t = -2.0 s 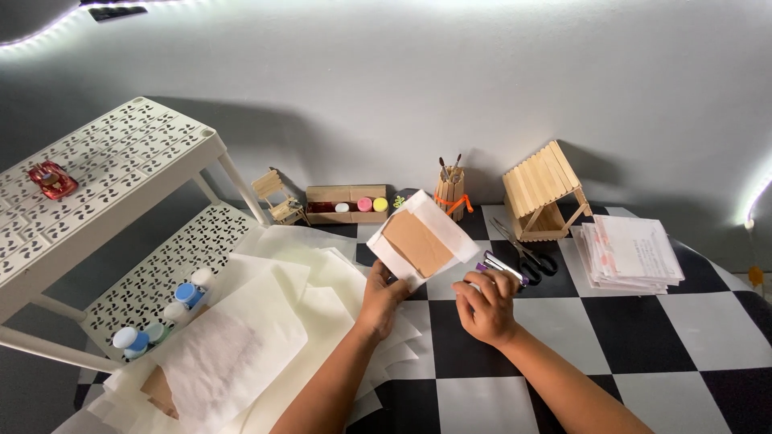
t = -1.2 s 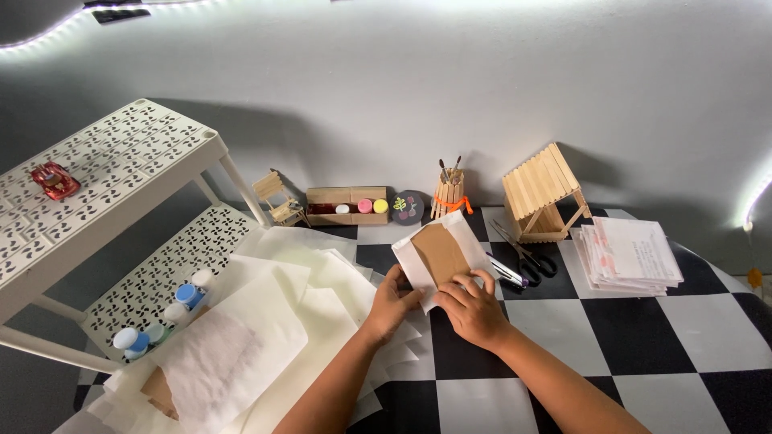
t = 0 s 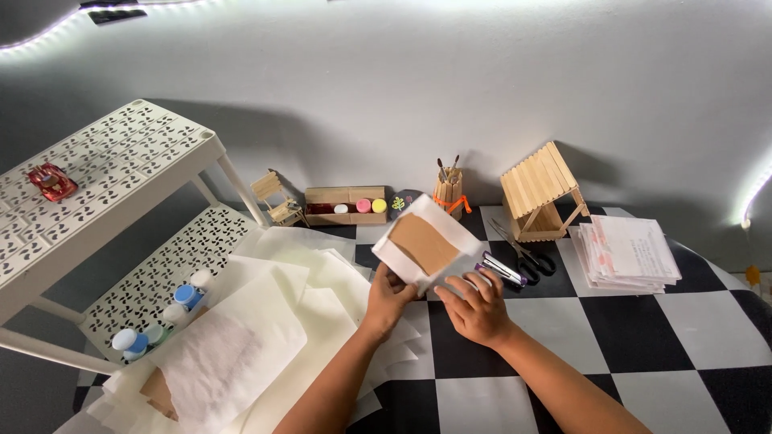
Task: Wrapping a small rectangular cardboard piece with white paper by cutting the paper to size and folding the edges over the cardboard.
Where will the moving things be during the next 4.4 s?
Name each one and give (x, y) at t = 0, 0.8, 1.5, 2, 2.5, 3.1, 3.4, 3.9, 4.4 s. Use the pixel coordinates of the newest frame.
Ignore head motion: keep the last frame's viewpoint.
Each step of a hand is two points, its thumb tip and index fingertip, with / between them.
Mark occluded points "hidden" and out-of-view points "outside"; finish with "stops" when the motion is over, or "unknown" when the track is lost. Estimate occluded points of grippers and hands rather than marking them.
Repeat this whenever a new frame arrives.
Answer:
cardboard piece wrapped in white paper: (426, 244) (407, 236) (430, 245) (439, 251) (438, 256) (409, 253) stops
purple and silver stapler: (504, 271) (454, 278) (442, 295) (442, 298) (443, 299) (461, 287) (468, 282) (485, 287) (496, 299)
left hand: (419, 286)/(404, 264) (419, 277)/(398, 262) (432, 290)/(412, 268) (434, 292)/(421, 278) (428, 283)/(421, 273) (382, 258)/(386, 258) (403, 266)/(399, 254) (415, 271)/(407, 268) (417, 268)/(408, 269)
right hand: (443, 298)/(438, 291) (447, 289)/(452, 268) (430, 297)/(430, 288) (430, 299)/(431, 297) (425, 299)/(431, 305) (452, 292)/(448, 275) (451, 286)/(448, 289) (435, 302)/(436, 292) (442, 286)/(449, 290)

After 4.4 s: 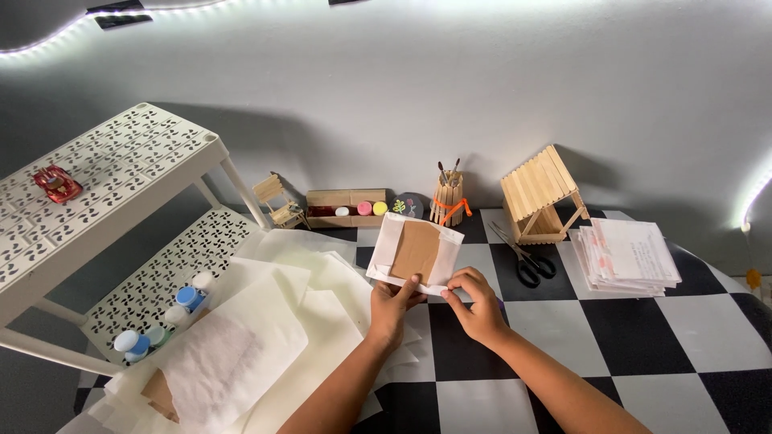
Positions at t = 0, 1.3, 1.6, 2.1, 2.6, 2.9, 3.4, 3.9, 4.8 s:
purple and silver stapler: (497, 301) (486, 289) (485, 288) (486, 289) (488, 291) (486, 289) (489, 296) (472, 276) (439, 292)
left hand: (418, 270)/(409, 271) (434, 288)/(421, 277) (439, 289)/(417, 274) (434, 287)/(421, 278) (441, 292)/(424, 271) (434, 279)/(421, 272) (435, 284)/(425, 277) (436, 289)/(428, 282) (428, 275)/(418, 274)
right hand: (443, 288)/(450, 292) (439, 295)/(439, 297) (440, 304)/(440, 299) (443, 291)/(441, 293) (446, 288)/(445, 290) (440, 293)/(441, 292) (445, 291)/(455, 272) (450, 287)/(464, 265) (430, 294)/(429, 274)

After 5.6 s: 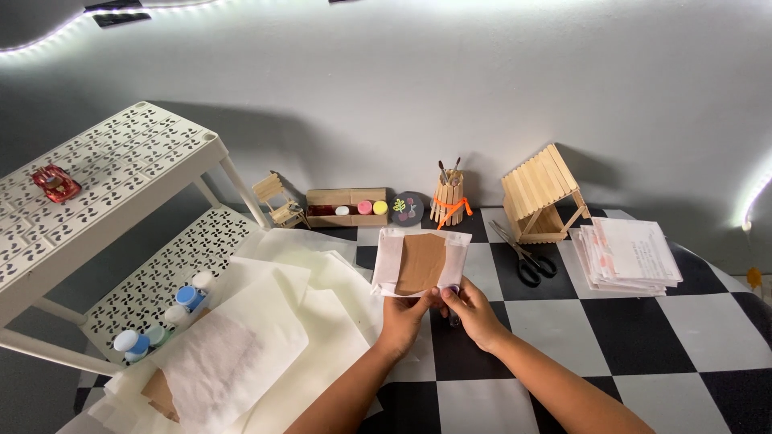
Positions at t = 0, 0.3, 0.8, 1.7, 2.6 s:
cardboard piece wrapped in white paper: (421, 262) (418, 261) (423, 267) (438, 268) (428, 270)
purple and silver stapler: (452, 313) (453, 313) (470, 270) (494, 249) (498, 253)
left hand: (447, 290)/(435, 279) (435, 284)/(425, 304) (404, 276)/(409, 264) (412, 277)/(406, 259) (411, 278)/(408, 261)
right hand: (442, 287)/(437, 290) (440, 287)/(433, 286) (470, 282)/(469, 257) (501, 261)/(504, 255) (450, 294)/(445, 284)

